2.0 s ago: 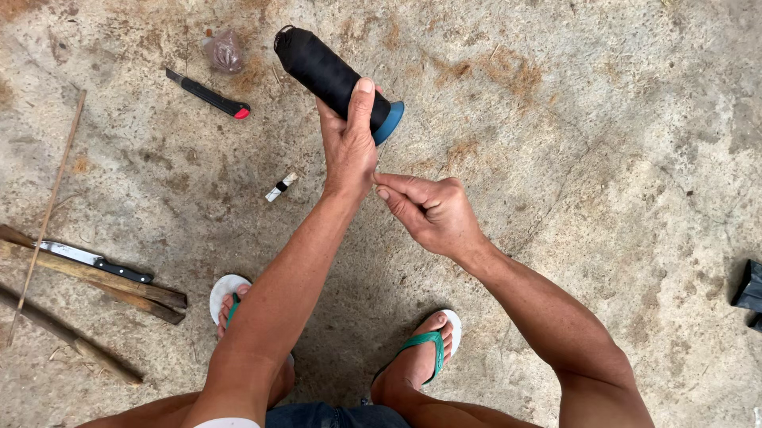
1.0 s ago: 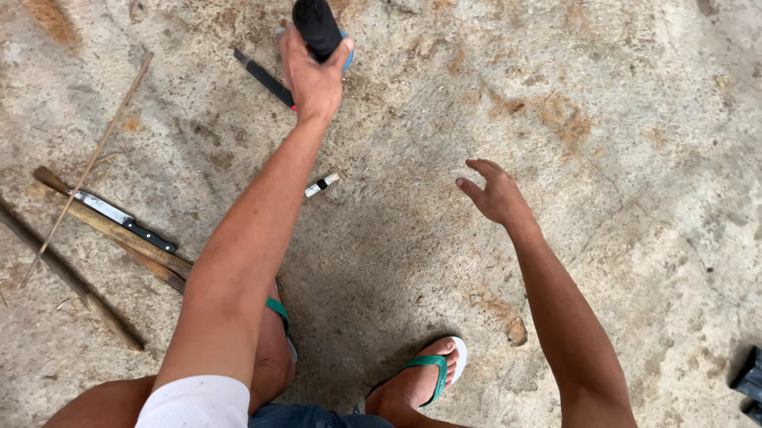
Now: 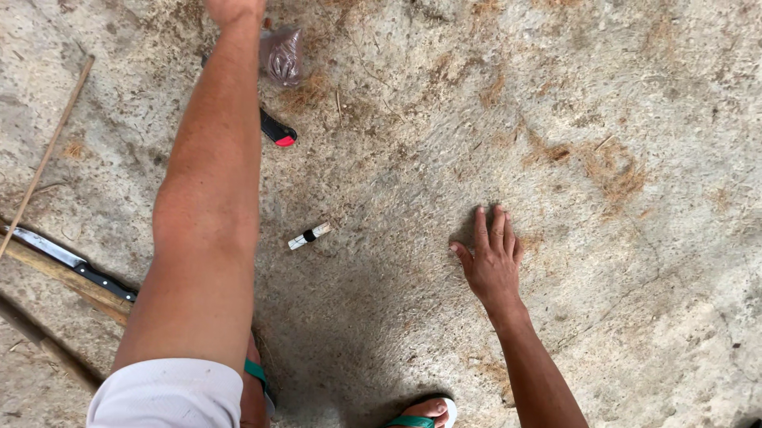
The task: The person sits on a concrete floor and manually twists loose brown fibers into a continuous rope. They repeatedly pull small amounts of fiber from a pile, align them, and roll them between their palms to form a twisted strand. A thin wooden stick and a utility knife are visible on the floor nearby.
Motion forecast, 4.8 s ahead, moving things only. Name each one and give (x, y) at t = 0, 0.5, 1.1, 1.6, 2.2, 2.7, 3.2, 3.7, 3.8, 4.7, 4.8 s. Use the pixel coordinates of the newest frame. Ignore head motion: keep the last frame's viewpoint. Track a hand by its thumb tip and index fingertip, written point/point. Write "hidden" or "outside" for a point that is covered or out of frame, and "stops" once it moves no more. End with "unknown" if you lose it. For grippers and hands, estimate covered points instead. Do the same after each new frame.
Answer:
small white piece with black band: (308, 235) (308, 235) (328, 240) (402, 244) (478, 239) (402, 265) (282, 255) (222, 257) (199, 266) (203, 294) (203, 294)
long thin wooden stick: (42, 166) (42, 166) (42, 166) (42, 166) (42, 166) (78, 218) (104, 188) (96, 147) (129, 183) (189, 192) (214, 205)
right hand: (453, 246)/(480, 210) (456, 243)/(483, 207) (456, 234)/(480, 201) (400, 235)/(391, 230) (470, 225)/(467, 226) (405, 267)/(413, 251) (297, 255)/(308, 241) (235, 250)/(236, 223) (213, 245)/(219, 226) (316, 302)/(313, 297) (328, 301)/(329, 296)

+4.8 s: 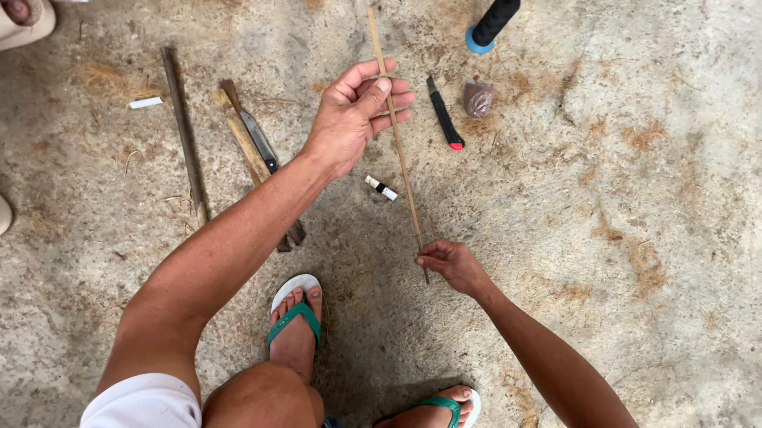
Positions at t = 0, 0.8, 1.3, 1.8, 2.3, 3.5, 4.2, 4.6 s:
long thin wooden stick: (398, 140) (480, 168) (505, 203) (504, 189) (500, 202) (542, 241) (569, 258) (533, 273)
left hand: (384, 82)/(395, 63) (518, 66)/(545, 49) (667, 91)/(676, 110) (631, 90)/(660, 79) (618, 117)/(656, 85) (645, 165)/(653, 160) (650, 151)/(634, 161) (632, 153)/(628, 168)
right hand: (421, 261)/(419, 260) (425, 249)/(424, 249) (440, 225)/(438, 219) (441, 226)/(441, 219) (444, 231)/(443, 226) (727, 158)/(703, 157) (685, 136)/(672, 142) (667, 139)/(655, 148)

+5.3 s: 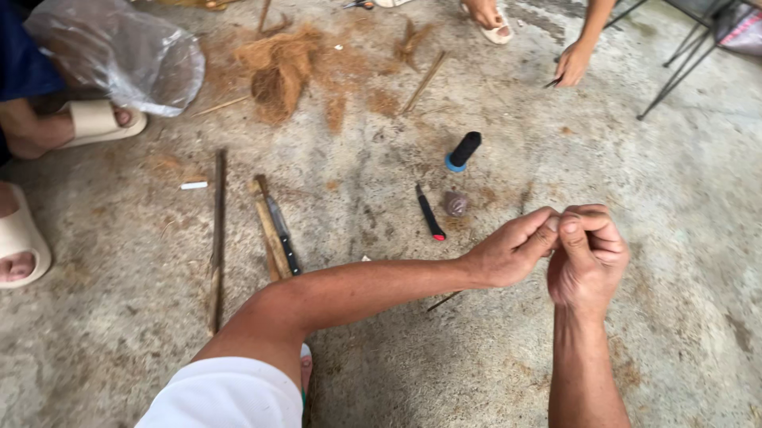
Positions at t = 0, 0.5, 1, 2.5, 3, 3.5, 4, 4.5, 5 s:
long thin wooden stick: (456, 294) (490, 233) hidden hidden hidden (401, 244) stops
large pile of brown fibers: (281, 71) (281, 71) (281, 71) (269, 88) (286, 113) (308, 149) (319, 163) (314, 163) (309, 156)
black-handled kitchen knife: (282, 234) (282, 234) (282, 234) (282, 234) (282, 234) (282, 234) (289, 233) (255, 221) (246, 190)
light wooden slat: (273, 240) (273, 240) (273, 240) (273, 240) (273, 240) (273, 240) (276, 227) (243, 217) (236, 192)
dark brown wooden slat: (272, 264) (272, 264) (272, 264) (272, 264) (272, 264) (272, 264) (293, 300) (264, 319) (266, 316)
left hand: (559, 227)/(566, 236) (507, 245)/(513, 236) (405, 241)/(402, 233) (274, 121)/(271, 115) (329, 186)/(326, 185) (348, 223)/(341, 222) (309, 254)/(274, 236) (271, 258)/(259, 240) (320, 184)/(312, 175)
right hand: (568, 222)/(568, 227) (531, 193)/(534, 196) (428, 182)/(425, 180) (394, 224)/(402, 205) (387, 220)/(400, 203) (366, 210)/(381, 201) (372, 218)/(391, 208) (368, 224)/(387, 212) (356, 234)/(376, 218)

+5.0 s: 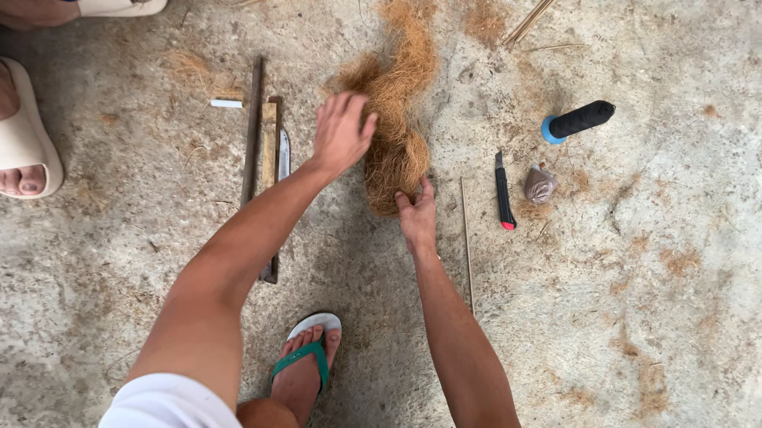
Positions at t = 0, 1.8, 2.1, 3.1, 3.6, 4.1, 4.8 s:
large pile of brown fibers: (394, 119) (383, 125) (380, 129) (381, 121) (391, 96) (383, 108) (395, 120)
left hand: (369, 116)/(362, 99) (360, 78)/(378, 71) (378, 109)/(389, 115) (345, 57)/(338, 49) (360, 54)/(365, 30) (376, 95)/(379, 80) (337, 100)/(334, 86)
right hand: (399, 197)/(426, 178) (393, 203)/(416, 184) (392, 208)/(415, 189) (392, 206)/(416, 190) (386, 182)/(436, 160) (399, 159)/(410, 128) (419, 170)/(419, 161)

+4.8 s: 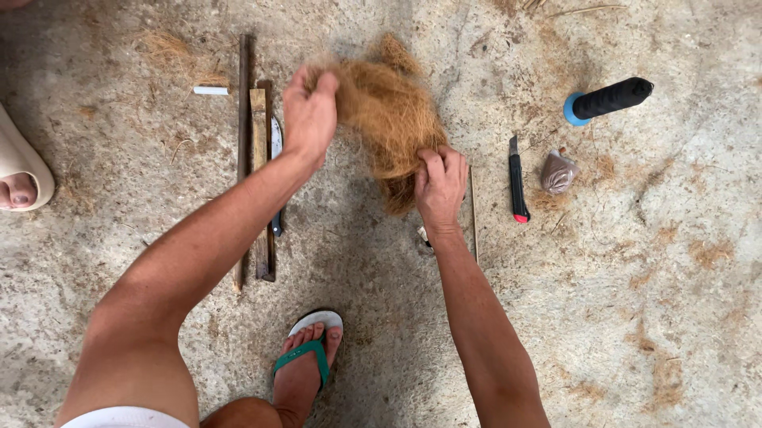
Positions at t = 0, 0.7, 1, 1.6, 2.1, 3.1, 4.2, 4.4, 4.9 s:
large pile of brown fibers: (391, 122) (386, 138) (380, 126) (347, 99) (361, 115) (399, 149) outside stops
small tuft of brown fibers: hidden hidden hidden (303, 13) (403, 105) (538, 115) (594, 349) (579, 330) (556, 303)
left hand: (333, 89)/(331, 73) (342, 111)/(353, 65) (338, 80)/(340, 56) (296, 10)/(304, 21) (386, 113)/(391, 115) (365, 101)/(364, 106) (574, 254)/(579, 261) (596, 288)/(602, 279) (566, 288)/(562, 275)
right hand: (423, 161)/(424, 152) (399, 196)/(397, 185) (413, 176)/(428, 156) (369, 165)/(380, 132) (423, 115)/(422, 101) (541, 136)/(546, 127) (575, 363)/(611, 322) (565, 347)/(597, 311) (577, 341)/(558, 308)

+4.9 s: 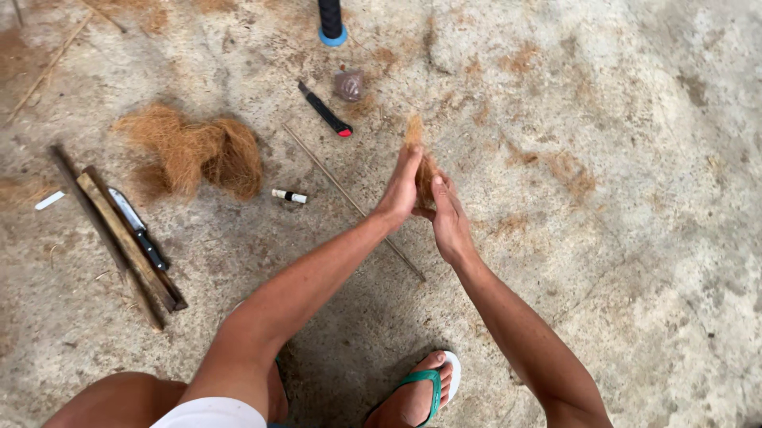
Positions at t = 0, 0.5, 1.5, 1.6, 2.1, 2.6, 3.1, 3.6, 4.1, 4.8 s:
small tuft of brown fibers: (421, 166) (419, 169) (415, 180) (414, 182) (440, 174) (427, 173) (416, 184) (450, 161) (454, 170) (417, 179)
left hand: (413, 149)/(424, 146) (410, 161)/(427, 158) (387, 147)/(400, 150) (388, 145)/(398, 145) (350, 155)/(343, 146) (398, 167)/(407, 159) (390, 151)/(404, 144) (438, 177)/(446, 163) (448, 197)/(454, 193) (394, 151)/(393, 137)
right hand: (440, 180)/(431, 171) (420, 193)/(416, 171) (422, 197)/(419, 176) (422, 197)/(420, 176) (441, 177)/(430, 172) (431, 176)/(421, 167) (415, 187)/(407, 178) (476, 154)/(456, 155) (488, 157)/(461, 157) (418, 173)/(407, 166)

